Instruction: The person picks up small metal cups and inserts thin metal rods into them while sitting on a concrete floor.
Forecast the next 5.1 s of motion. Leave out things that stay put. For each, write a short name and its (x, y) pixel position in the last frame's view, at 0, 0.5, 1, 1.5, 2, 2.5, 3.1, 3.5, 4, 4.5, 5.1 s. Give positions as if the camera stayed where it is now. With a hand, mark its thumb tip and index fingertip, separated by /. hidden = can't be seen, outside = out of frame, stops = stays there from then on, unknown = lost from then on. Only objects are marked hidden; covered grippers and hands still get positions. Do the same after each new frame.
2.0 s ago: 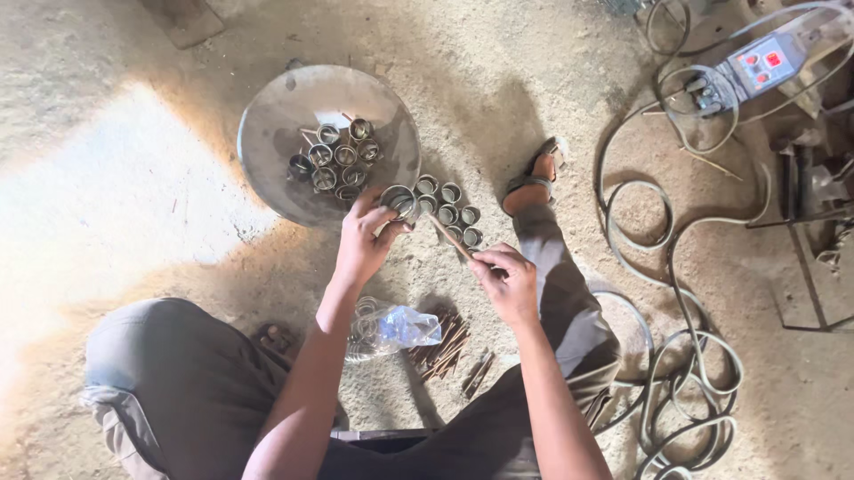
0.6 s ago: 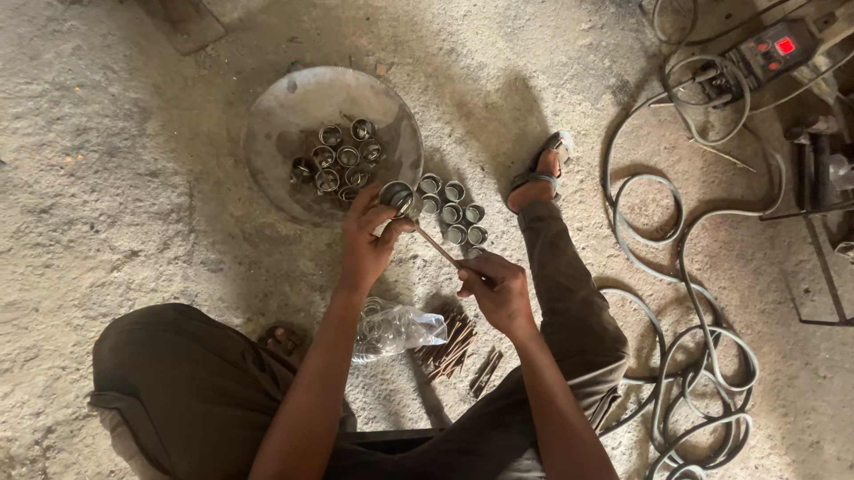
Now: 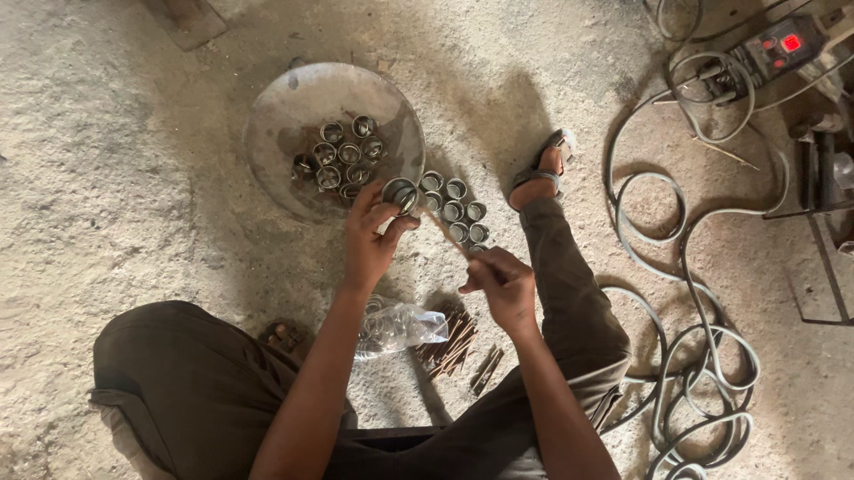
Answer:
small metal cup: (399, 195) (440, 215) (457, 229) (440, 220) (451, 231) (456, 244) (352, 194) (315, 188) (301, 184) stops
small metal cup: hidden hidden (408, 218) (408, 218) (408, 218) (408, 218) (408, 218) (408, 218) (408, 218) (397, 230) (375, 192)
thin metal rod: (454, 240) (517, 278) (494, 277) (458, 251) (460, 252) (463, 251) (370, 202) hidden hidden hidden hidden
left hand: (417, 221)/(402, 210) (445, 241)/(431, 228) (459, 258)/(457, 241) (442, 248)/(433, 236) (452, 260)/(449, 247) (457, 265)/(453, 212) (314, 196)/(288, 161) (264, 198)/(225, 173) (300, 197)/(278, 170) (395, 229)/(388, 204) (374, 202)/(372, 199)
right hand: (470, 263)/(468, 255) (483, 255)/(492, 249) (469, 256)/(476, 250) (473, 272)/(472, 259) (473, 267)/(470, 257) (485, 249)/(479, 251) (378, 200)/(381, 205) (333, 204)/(338, 207) (417, 245)/(416, 221) (412, 229)/(408, 223) (445, 305)/(437, 297)

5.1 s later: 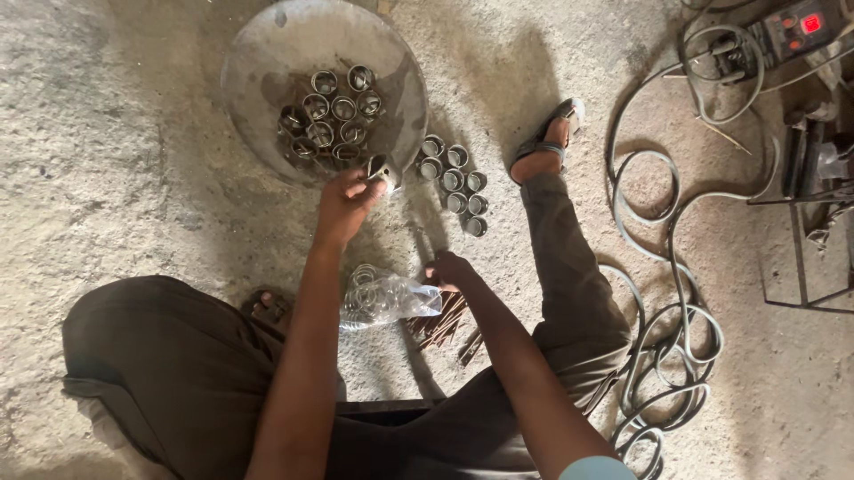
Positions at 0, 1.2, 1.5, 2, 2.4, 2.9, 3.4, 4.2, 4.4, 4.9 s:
small metal cup: (380, 171) (377, 163) (392, 170) (396, 171) (396, 173) (394, 173) (394, 177) (410, 189) (411, 190) (423, 195)
thin metal rod: hidden (462, 222) (450, 222) (452, 224) (446, 220) (453, 223) (450, 228) stops
left hand: (381, 184)/(378, 179) (395, 192)/(380, 177) (407, 202)/(390, 186) (410, 202)/(394, 185) (413, 203)/(395, 187) (411, 202)/(395, 188) (410, 206)/(395, 191) (424, 222)/(414, 207) (426, 223)/(412, 208) (433, 228)/(424, 213)
right hand: (436, 283)/(427, 274) (485, 242)/(485, 233) (473, 242)/(473, 234) (476, 244)/(471, 240) (478, 245)/(470, 243) (478, 247)/(475, 243) (475, 256)/(476, 249) (460, 255)/(456, 249) (459, 255)/(454, 250) (466, 253)/(460, 247)

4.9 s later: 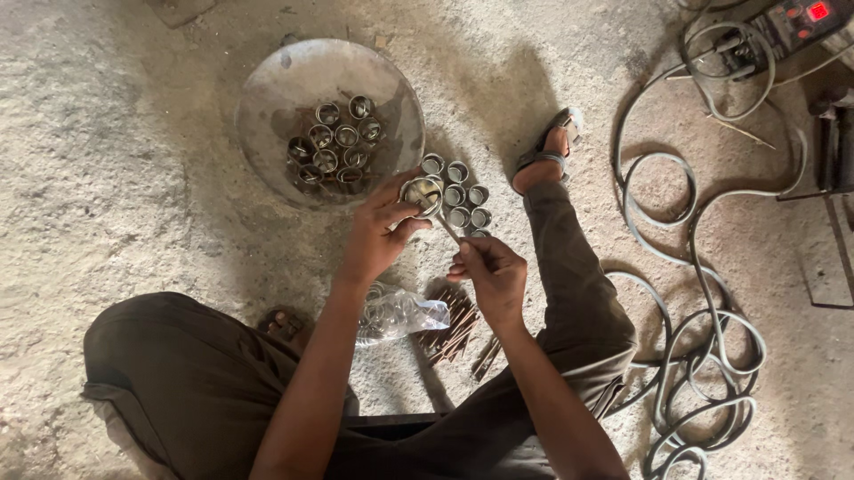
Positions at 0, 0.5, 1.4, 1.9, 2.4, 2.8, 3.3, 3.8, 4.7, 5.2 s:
small metal cup: (422, 196) (442, 214) (444, 183) (406, 153) (394, 157) (390, 157) hidden hidden hidden (370, 156)
small metal cup: (434, 183) (434, 183) (434, 183) (434, 183) (434, 183) (434, 183) (434, 183) (430, 224) (381, 176) (383, 172)
thin metal rod: (446, 225) (432, 200) (414, 166) (407, 154) (394, 157) hidden hidden hidden hidden hidden
left hand: (430, 225)/(421, 211) (440, 239)/(441, 226) (393, 213)/(368, 166) (225, 184)/(202, 168) (261, 167)/(242, 153) (279, 162)/(256, 145) (317, 170)/(305, 155) (402, 226)/(397, 193) (377, 201)/(372, 190) (384, 201)/(378, 191)
right hand: (466, 249)/(460, 244) (462, 242)/(458, 237) (449, 183)/(448, 181) (417, 157)/(420, 156) (397, 158)/(409, 155) (388, 155)/(400, 160) (441, 198)/(443, 185) (437, 219)/(442, 221) (444, 297)/(435, 296) (451, 262)/(451, 252)

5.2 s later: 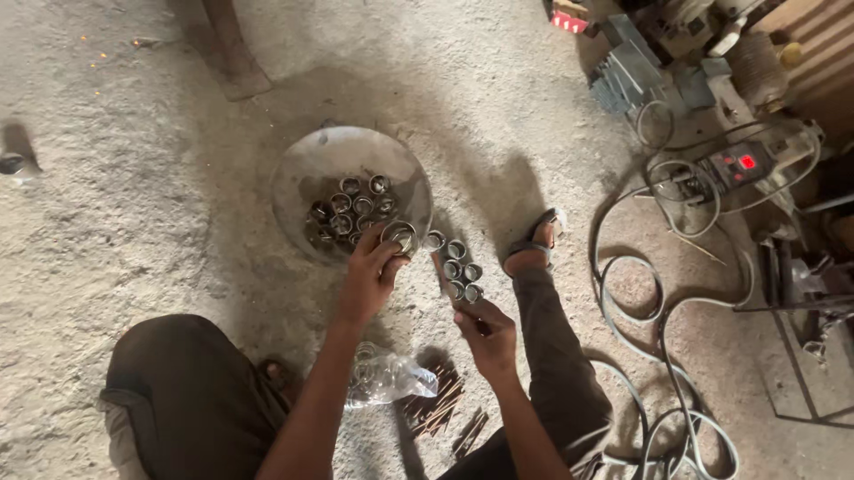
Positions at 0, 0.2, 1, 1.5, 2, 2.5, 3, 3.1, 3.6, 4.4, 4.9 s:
small metal cup: (398, 239) (401, 239) (404, 239) (411, 240) (440, 264) (452, 276) (455, 296) (451, 299) (429, 211) (401, 203) (401, 203)
thin metal rod: (443, 281) (428, 281) (431, 289) (443, 288) (454, 296) (454, 288) (458, 303) (453, 303) (430, 214) hidden hidden
left hand: (406, 256)/(401, 248) (409, 258)/(403, 249) (414, 261)/(406, 250) (423, 262)/(412, 251) (442, 286)/(443, 275) (452, 302)/(454, 286) (446, 318)/(452, 292) (449, 317)/(450, 283) (355, 236)/(332, 219) (369, 236)/(359, 218) (379, 258)/(378, 240)
right hand: (457, 315)/(457, 307) (447, 316)/(445, 307) (447, 323)/(443, 313) (455, 316)/(450, 307) (460, 314)/(457, 305) (465, 309)/(462, 302) (463, 307)/(463, 308) (464, 305)/(462, 306) (438, 216)/(444, 213) (447, 275)/(458, 269) (426, 253)/(430, 248)

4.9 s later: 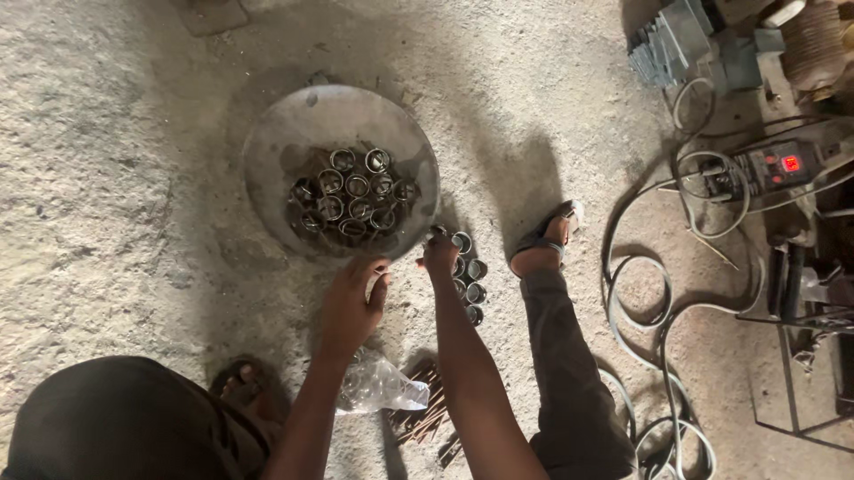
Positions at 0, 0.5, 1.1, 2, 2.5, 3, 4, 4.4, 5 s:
small metal cup: (438, 236) (419, 292) (398, 275) (405, 261) (415, 262) (426, 277) (472, 320) (480, 330) (305, 143)
thin metal rod: hidden hidden hidden (460, 309) (471, 322) (455, 300) (466, 324) (474, 325) (308, 141)
thin metal rod: hidden hidden hidden (473, 316) (504, 312) (495, 322) (496, 319) (512, 316) (566, 318)
left hand: (383, 278)/(384, 258) (421, 299)/(426, 284) (405, 286)/(399, 275) (416, 278)/(408, 263) (419, 280)/(412, 262) (431, 292)/(421, 274) (463, 338)/(464, 321) (469, 346)/(473, 332) (323, 154)/(315, 141)
right hand: (424, 240)/(429, 234) (440, 285)/(430, 279) (420, 359)/(409, 352) (476, 340)/(471, 331) (485, 341)/(483, 330) (482, 344)/(478, 336) (477, 347)/(476, 347) (487, 338)/(486, 340) (543, 336)/(536, 329)

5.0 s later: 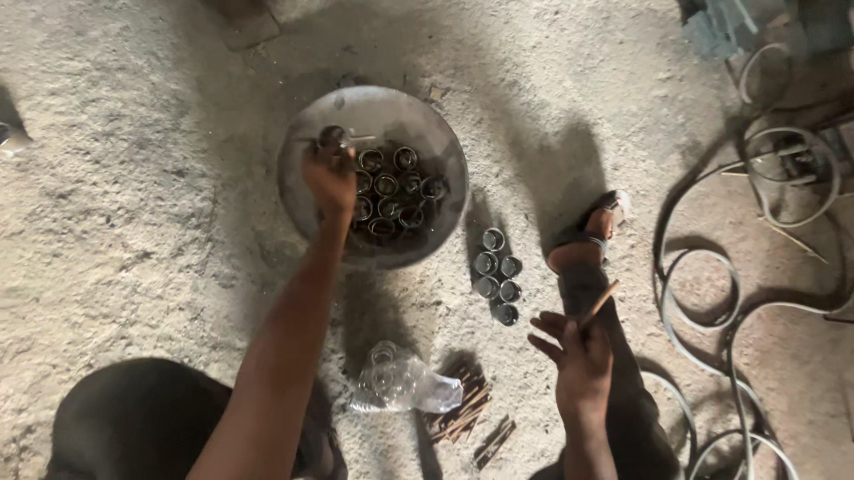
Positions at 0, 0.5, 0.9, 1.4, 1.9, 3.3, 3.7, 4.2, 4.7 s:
small metal cup: (332, 140) (322, 142) (328, 137) (338, 164) stops
small metal cup: (487, 287) (487, 287) (487, 287) (468, 271) (502, 325) (505, 393) (507, 399) (507, 382) (459, 271)
thin metal rod: (336, 139) (323, 153) (323, 147) hidden hidden hidden hidden hidden hidden
thin metal rod: (598, 305) (590, 303) (618, 286) (601, 298) hidden (486, 362) (487, 367) (475, 338) (443, 252)
left hand: (351, 150)/(343, 138) (331, 151)/(317, 164) (351, 162)/(322, 155) (459, 281)/(460, 260) (479, 336)/(483, 307) (468, 374)/(475, 356) (476, 385)/(477, 365) (471, 384)/(482, 378) (408, 302)/(382, 228)
right hand: (573, 324)/(565, 317) (569, 327)/(560, 318) (597, 307)/(583, 297) (584, 322)/(577, 307) (513, 304)/(493, 291) (498, 388)/(496, 367) (501, 392)/(498, 378) (511, 371)/(511, 362) (466, 271)/(474, 259)

